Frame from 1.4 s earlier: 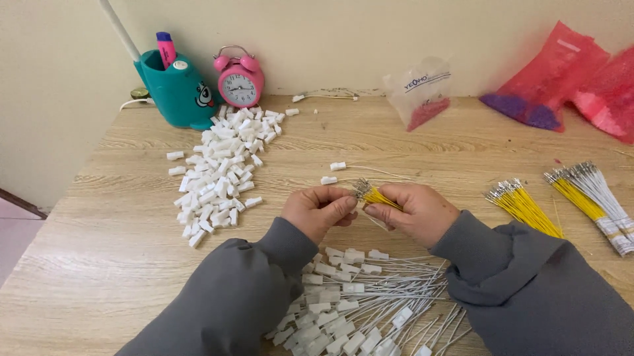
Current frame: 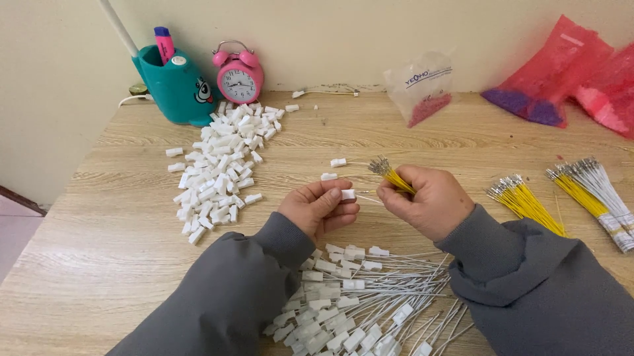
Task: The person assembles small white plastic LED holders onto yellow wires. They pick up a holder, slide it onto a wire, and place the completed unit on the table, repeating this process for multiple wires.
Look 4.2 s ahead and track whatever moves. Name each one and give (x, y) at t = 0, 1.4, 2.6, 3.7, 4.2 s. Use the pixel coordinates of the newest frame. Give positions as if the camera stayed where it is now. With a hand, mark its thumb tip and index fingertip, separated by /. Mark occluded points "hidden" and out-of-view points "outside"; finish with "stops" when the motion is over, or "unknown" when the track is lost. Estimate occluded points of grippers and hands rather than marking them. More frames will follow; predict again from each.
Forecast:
bunch of yellow wires: (396, 179) (446, 133) (409, 164) (382, 192) (383, 189)
white LED holder with wire: (348, 195) (357, 179) (335, 184) stops
white LED holder with wire: (355, 251) (355, 251) (357, 254) (357, 214) (353, 211)
left hand: (340, 192)/(350, 186) (350, 175)/(350, 170) (356, 261)/(356, 249) (354, 204)/(352, 203) (348, 200)/(348, 202)
right hand: (382, 191)/(385, 192) (433, 140)/(431, 157) (391, 174)/(392, 179) (364, 202)/(375, 210) (361, 205)/(369, 204)

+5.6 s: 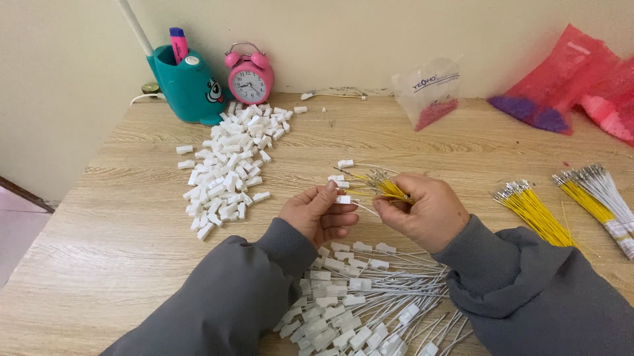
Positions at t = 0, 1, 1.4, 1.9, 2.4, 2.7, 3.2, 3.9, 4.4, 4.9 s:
bunch of yellow wires: (391, 189) (385, 198) (384, 184) (456, 127) (412, 166) (403, 177) (389, 190) (430, 160) (387, 197) (396, 188)
white LED holder with wire: hidden hidden hidden hidden (375, 261) (361, 224) (354, 209) (349, 206) (358, 211) (354, 206)
left hand: (333, 183)/(342, 197) (344, 189)/(347, 199) (345, 182)/(346, 190) (368, 223)/(365, 200) (382, 251)/(381, 248) (367, 227)/(372, 203) (352, 195)/(352, 191) (344, 189)/(347, 189) (354, 198)/(355, 194) (348, 194)/(354, 192)
right hand: (379, 206)/(387, 205) (372, 208)/(378, 204) (374, 194)/(378, 195) (444, 126)/(436, 141) (398, 164)/(408, 185) (391, 180)/(396, 198) (381, 196)/(388, 208) (419, 163)/(419, 181) (367, 210)/(368, 197) (383, 198)/(380, 197)

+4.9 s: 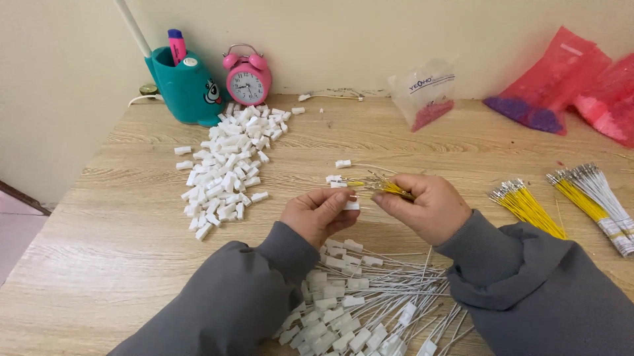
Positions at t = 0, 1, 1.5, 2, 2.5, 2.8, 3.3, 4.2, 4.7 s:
bunch of yellow wires: (392, 188) (396, 189) (393, 193) (382, 200) (447, 141) (449, 137) (401, 170) (385, 194) (395, 208)
white LED holder with wire: (351, 206) (352, 199) (356, 206) (361, 207) (347, 195) stops
white LED holder with wire: hidden hidden hidden hidden hidden hidden (352, 251) (349, 210) (351, 215)
left hand: (345, 194)/(351, 192) (345, 205)/(348, 191) (350, 206)/(352, 197) (354, 207)/(354, 198) (340, 201)/(338, 172) (370, 254)/(375, 239) (352, 252)/(353, 245) (347, 204)/(343, 189) (345, 206)/(347, 201)
right hand: (380, 197)/(377, 196) (385, 202)/(386, 202) (382, 206)/(386, 205) (369, 211)/(376, 209) (429, 144)/(447, 160) (435, 139)/(428, 142) (388, 173)/(394, 187) (370, 201)/(380, 215) (390, 213)/(395, 224)

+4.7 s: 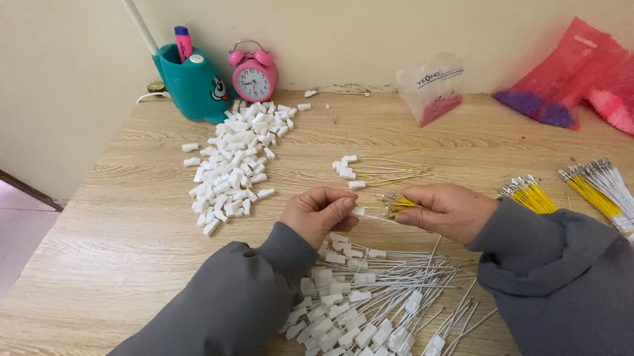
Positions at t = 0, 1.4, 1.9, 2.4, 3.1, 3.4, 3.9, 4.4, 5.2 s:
bunch of yellow wires: (402, 204) (404, 200) (415, 198) (413, 197) (408, 202) (399, 206) (420, 182) (427, 182) (460, 160)
white LED holder with wire: (358, 211) (363, 210) (352, 202) (352, 203) (354, 206) (359, 210) (353, 190) (347, 174) (343, 185)
left hand: (352, 202)/(354, 197) (357, 204)/(362, 197) (344, 200)/(350, 191) (344, 199)/(351, 192) (347, 200)/(351, 195) (354, 204)/(357, 197) (347, 188)/(347, 181) (348, 183)/(342, 163) (344, 198)/(344, 198)
right hand: (397, 209)/(402, 220) (381, 205)/(383, 203) (387, 202)/(389, 199) (387, 203)/(393, 203) (389, 207)/(389, 203) (380, 215)/(379, 206) (401, 180)/(406, 188) (406, 187)/(419, 208) (438, 154)/(426, 166)

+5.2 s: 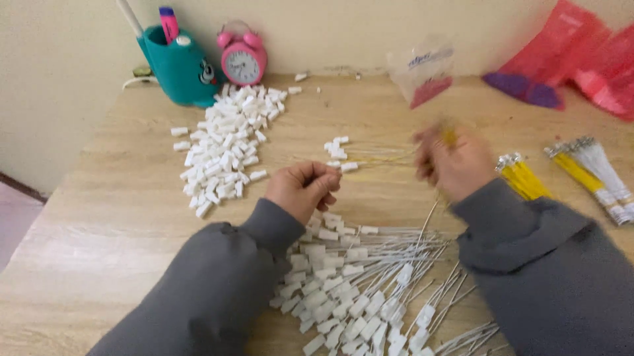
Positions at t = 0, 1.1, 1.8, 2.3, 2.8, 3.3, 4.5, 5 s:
bunch of yellow wires: (449, 136) (397, 170) (395, 181) (399, 180) (401, 180) (398, 182) (394, 180) (390, 182)
white LED holder with wire: hidden (335, 227) (340, 185) (340, 187) (339, 186) (340, 186) stops
left hand: (335, 177)/(336, 177) (336, 234)/(338, 220) (333, 176)/(344, 177) stops
right hand: (427, 131)/(416, 144) (377, 174)/(379, 172) (379, 189)/(376, 183) (375, 184)/(375, 180) (378, 178)/(378, 174) (377, 183)/(376, 176) (375, 186)/(377, 180) (374, 190)/(374, 180)

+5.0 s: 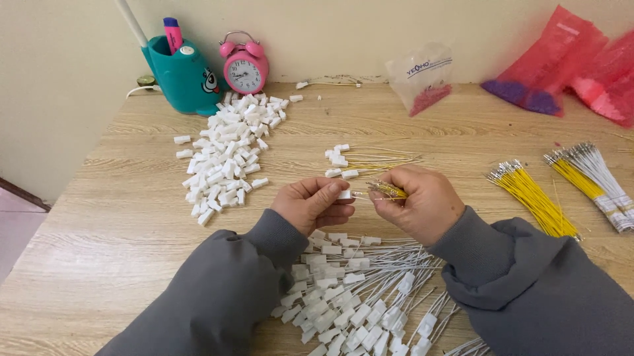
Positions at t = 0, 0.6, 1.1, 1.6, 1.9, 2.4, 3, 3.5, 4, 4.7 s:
bunch of yellow wires: (390, 191) (380, 194) (479, 121) (426, 166) (399, 187) (414, 165) (418, 167) (418, 164) (409, 174) (399, 175)
white LED holder with wire: (345, 195) (350, 197) (333, 172) (329, 184) stops
left hand: (338, 185)/(346, 186) (345, 189)/(351, 191) (324, 173)/(326, 166) (313, 244)/(316, 226) (351, 229)/(350, 215) (364, 233)/(361, 227) (414, 283)/(396, 268) (409, 251)/(406, 236) (404, 232)/(404, 217) (322, 161)/(324, 153)
right hand: (375, 198)/(375, 189) (363, 200)/(366, 194) (456, 118)/(455, 123) (409, 166)/(416, 174) (381, 186)/(384, 199) (406, 172)/(400, 180) (410, 175)/(402, 179) (410, 175)/(409, 178) (400, 183)/(402, 193) (404, 183)/(412, 201)

